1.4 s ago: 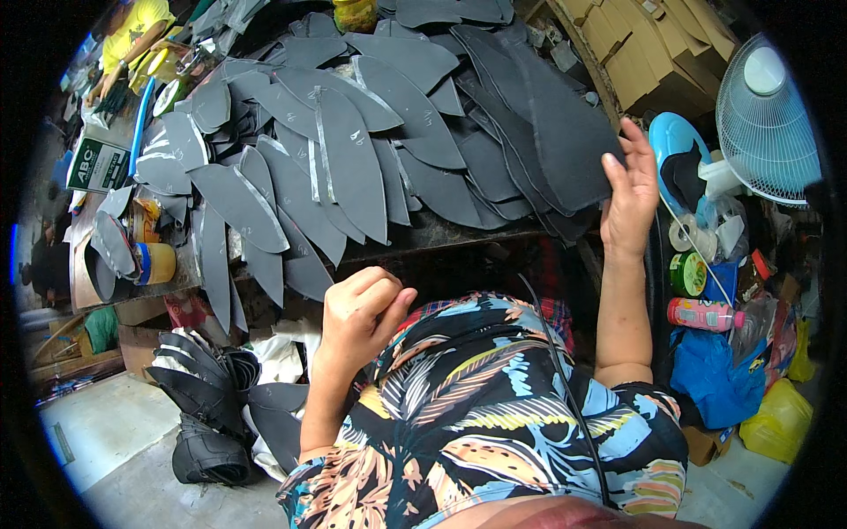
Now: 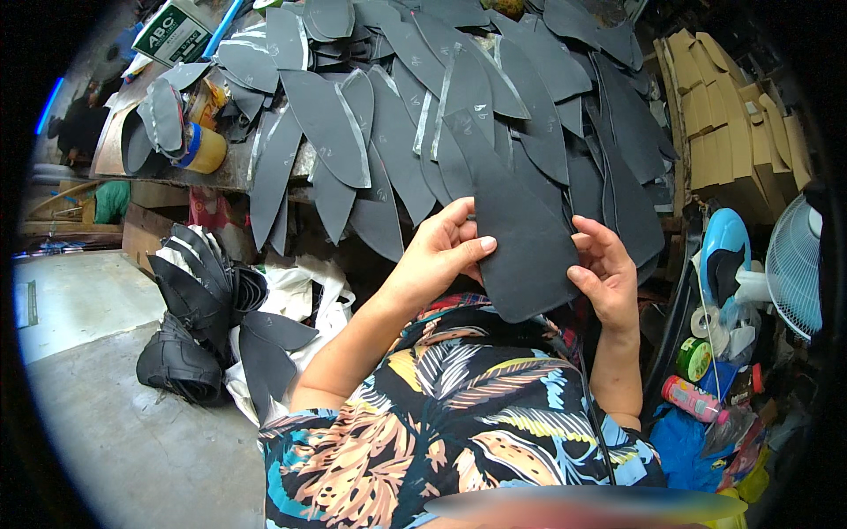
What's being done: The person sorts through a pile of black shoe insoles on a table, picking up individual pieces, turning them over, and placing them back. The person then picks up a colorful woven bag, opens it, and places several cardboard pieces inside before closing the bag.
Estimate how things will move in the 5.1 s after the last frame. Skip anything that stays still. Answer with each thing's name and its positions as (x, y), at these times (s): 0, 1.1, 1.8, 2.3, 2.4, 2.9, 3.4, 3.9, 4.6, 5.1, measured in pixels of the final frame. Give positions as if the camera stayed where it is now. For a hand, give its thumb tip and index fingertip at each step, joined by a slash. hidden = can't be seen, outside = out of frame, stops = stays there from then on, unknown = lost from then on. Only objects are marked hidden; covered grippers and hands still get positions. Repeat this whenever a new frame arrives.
large curved black shoe piece: (519, 231) (627, 182) (635, 189) (691, 218) (687, 213) (663, 211) (629, 207) (480, 180) (428, 186) (438, 176)
black leaf-shaped piece marked 41: (487, 73) (487, 73) (487, 73) (487, 73) (487, 73) (464, 50) (456, 29) (454, 41) (463, 43) (499, 47)
black leaf-shaped piece with glued edge: (467, 95) (467, 95) (422, 76) (402, 28) (399, 52) (391, 132) stops
left hand: (495, 241)/(498, 208) (490, 210)/(484, 149) (419, 135)/(417, 91) (376, 81)/(380, 51) (382, 102)/(387, 84) (484, 108)/(486, 96) (414, 75)/(428, 64) (442, 45)/(461, 54) (455, 36)/(473, 42) (458, 45)/(478, 53)
right hand: (568, 273)/(574, 219) (619, 259)/(626, 219) (636, 245)/(637, 220) (681, 265)/(696, 246) (681, 265)/(695, 246) (669, 272)/(688, 245) (664, 240)/(662, 216) (522, 178)/(491, 154) (463, 166)/(451, 142) (473, 166)/(454, 141)

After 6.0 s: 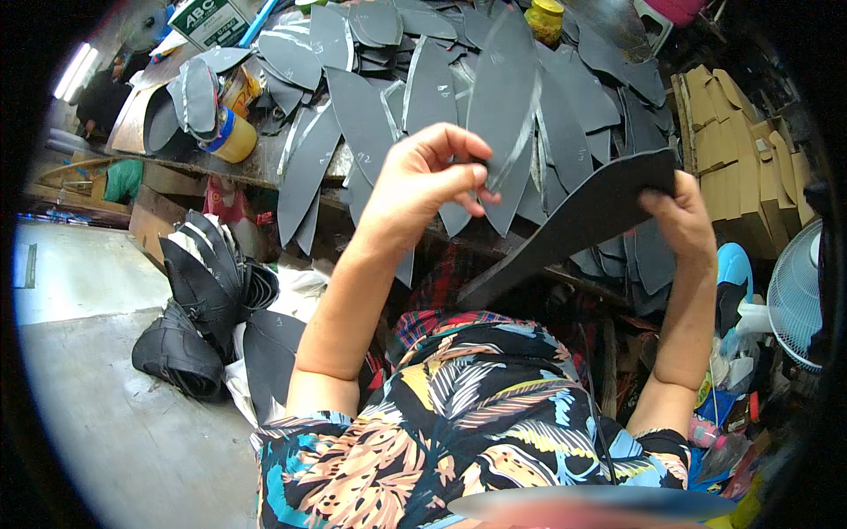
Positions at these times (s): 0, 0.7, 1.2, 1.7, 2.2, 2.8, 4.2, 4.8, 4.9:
large curved black shoe piece: (589, 218) (603, 213) (588, 203) (584, 204) (585, 207) (579, 219) (557, 252) stops
black leaf-shaped piece marked 41: (503, 112) (528, 185) (530, 182) (530, 184) (536, 180) (541, 186) (525, 201) (535, 200) (536, 200)
left hand: (486, 167)/(487, 149) (489, 234)/(504, 208) (491, 237)/(507, 212) (491, 234)/(507, 209) (499, 252)/(502, 207) (495, 263)/(499, 196) (509, 248)/(509, 216) stops
right hand: (635, 195)/(624, 184) (642, 194)/(637, 171) (627, 185)/(623, 165) (621, 188)/(618, 168) (627, 196)/(622, 175) (614, 212)/(611, 188) (591, 231)/(584, 206) (599, 233)/(590, 207) (598, 232)/(587, 208)

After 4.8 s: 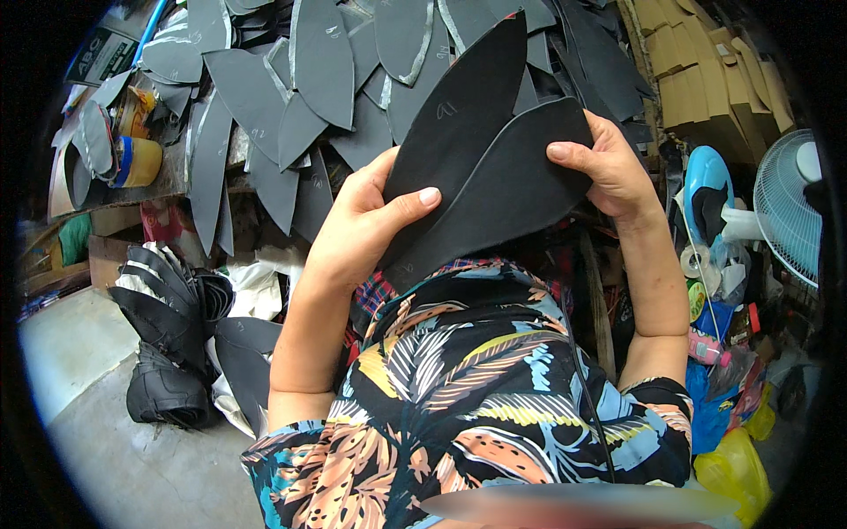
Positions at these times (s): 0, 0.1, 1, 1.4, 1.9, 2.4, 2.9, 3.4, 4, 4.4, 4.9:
large curved black shoe piece: (510, 185) (508, 186) (538, 156) (537, 182) (543, 167) (514, 174) (490, 210) (489, 214) (491, 214) (500, 214) (499, 230)
black leaf-shaped piece marked 41: (457, 126) (457, 126) (454, 128) (463, 94) (475, 114) (474, 115) (451, 144) (450, 146) (452, 149) (458, 149) (477, 157)
left hand: (437, 194)/(439, 154) (437, 193)/(439, 153) (427, 166)/(447, 119) (426, 153)/(451, 130) (443, 202)/(443, 120) (434, 218)/(423, 111) (456, 165)/(454, 130) (455, 166)/(452, 130) (463, 170)/(455, 130) (477, 207)/(459, 128) (467, 218)/(471, 124)
right hand: (552, 150)/(534, 121) (550, 149)/(532, 123) (604, 150)/(601, 109) (634, 211)/(634, 182) (601, 158)/(599, 117) (571, 145)/(552, 126) (528, 172)/(527, 164) (520, 159)/(510, 152) (515, 157)/(512, 154) (516, 159)/(513, 136) (505, 173)/(498, 163)

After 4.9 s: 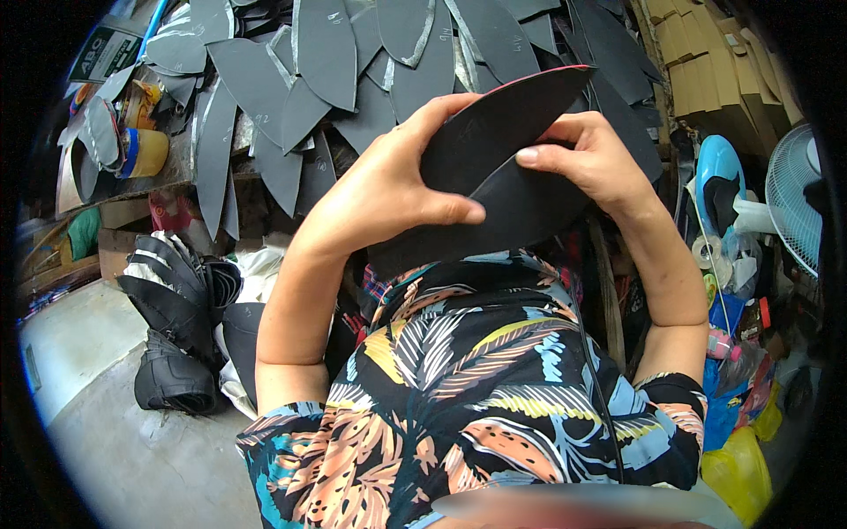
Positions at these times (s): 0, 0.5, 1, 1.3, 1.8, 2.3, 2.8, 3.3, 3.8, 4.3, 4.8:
large curved black shoe piece: (510, 214) (515, 233) (536, 210) (557, 222) (554, 229) (547, 237) (705, 156) (689, 125) (653, 55) (602, 36) (608, 23)
black leaf-shaped piece marked 41: (487, 139) (509, 149) (578, 137) (608, 138) (598, 155) (586, 167) (750, 148) (734, 120) (686, 36) (634, 37) (643, 21)
left hand: (477, 201)/(480, 105) (471, 202)/(466, 101) (409, 151)/(396, 120) (404, 140)/(397, 118) (376, 111)/(404, 116) (377, 143)/(374, 166) (390, 178)/(381, 165) (415, 187)/(416, 150) (417, 184)/(417, 140) (420, 183)/(421, 138) (437, 190)/(439, 140)
right hand: (517, 156)/(509, 145) (542, 175)/(525, 138) (526, 210)/(509, 170) (542, 219)/(530, 169) (565, 228)/(562, 179) (567, 225)/(569, 179) (717, 204)/(719, 181) (698, 167)/(702, 146) (677, 80)/(666, 62) (628, 81)/(639, 70) (588, 116)/(587, 87)

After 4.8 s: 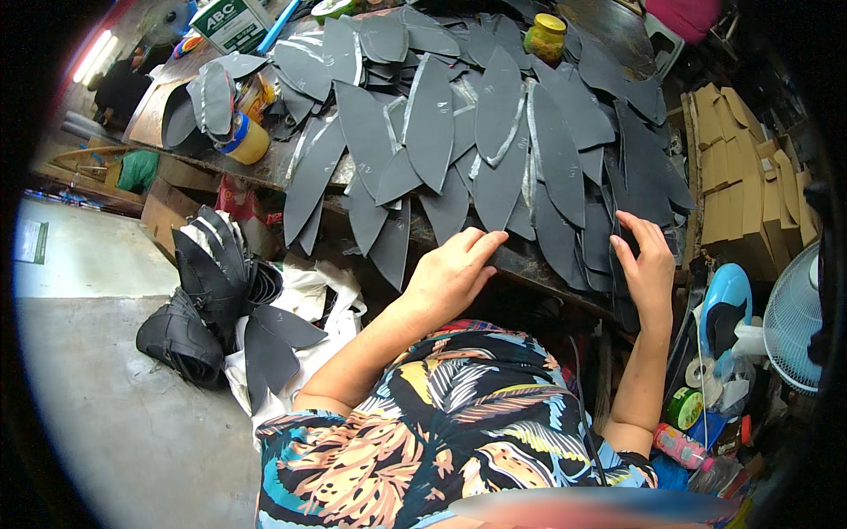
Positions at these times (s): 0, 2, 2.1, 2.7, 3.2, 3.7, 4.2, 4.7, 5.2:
black leaf-shaped piece with glued edge: (429, 122) (429, 122) (429, 122) (455, 127) (442, 137) (449, 166) (452, 178) (446, 155) (446, 155)
black leaf-shaped piece marked 42: (365, 138) (528, 223) (533, 218) (571, 194) (577, 190) (504, 180) (504, 196) (516, 165) (502, 166)
stack of black, red-backed leaf-shaped pieces: hidden (393, 141) (393, 141) (393, 141) (393, 141) (393, 141) (393, 141) (390, 156) (367, 145)
left hand: (491, 271)/(506, 233) (461, 233)/(474, 208) (448, 215)/(454, 187) (436, 189)/(449, 167) (427, 202)/(429, 182) (473, 244)/(476, 228) (486, 267)/(496, 246) (389, 212)/(367, 173) (369, 185)/(348, 165)
right hand: (618, 238)/(622, 214) (578, 266)/(572, 235) (589, 255)/(583, 226) (600, 235)/(592, 206) (595, 227)/(590, 197) (525, 223)/(525, 185) (518, 231)/(520, 185) (518, 201)/(530, 158) (506, 202)/(517, 145)

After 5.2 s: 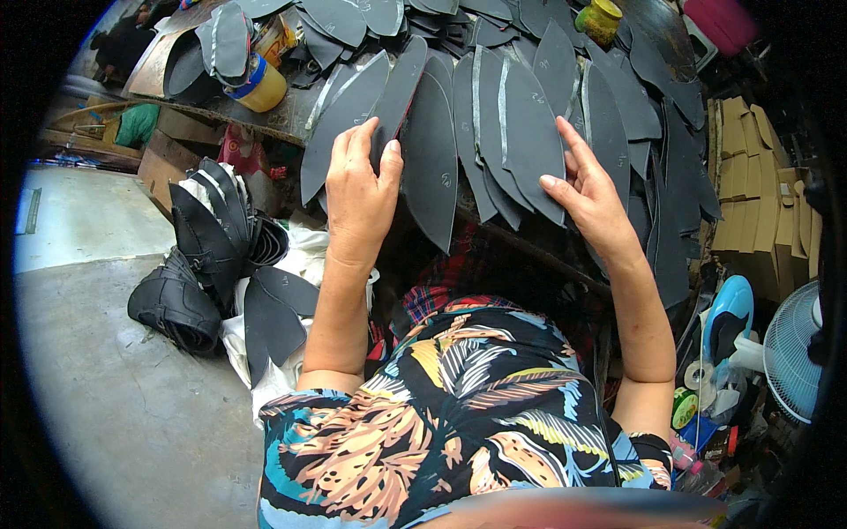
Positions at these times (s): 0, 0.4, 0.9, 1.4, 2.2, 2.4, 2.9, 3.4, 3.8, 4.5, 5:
stack of black, red-backed leaf-shaped pieces: (398, 99) (434, 123) (394, 102) (437, 103) (490, 100) (490, 96) (454, 106) (432, 122) (433, 126) (453, 130) (461, 105)
black leaf-shaped shoe piece: hidden hidden hidden hidden hidden hidden (494, 169) (494, 169) (490, 142) (545, 144) (533, 139)
red-backed leaf-shaped shoe piece: hidden hidden hidden hidden hidden hidden hidden hidden (451, 117) (483, 158) (483, 158)
left hand: (395, 143)/(372, 120) (456, 196)/(424, 156) (400, 152)/(385, 128) (435, 163)/(409, 119) (500, 161)/(463, 109) (505, 167)/(469, 108) (450, 139)/(427, 96) (433, 139)/(420, 105) (428, 143)/(417, 109) (463, 153)/(435, 110) (460, 166)/(437, 108)
right hand: (541, 178)/(557, 120) (541, 179)/(555, 118) (544, 187)/(553, 128) (533, 192)/(536, 130) (525, 195)/(523, 139) (530, 199)/(529, 144) (523, 207)/(518, 151) (498, 198)/(489, 149) (507, 196)/(484, 176) (558, 186)/(549, 153) (534, 188)/(525, 145)

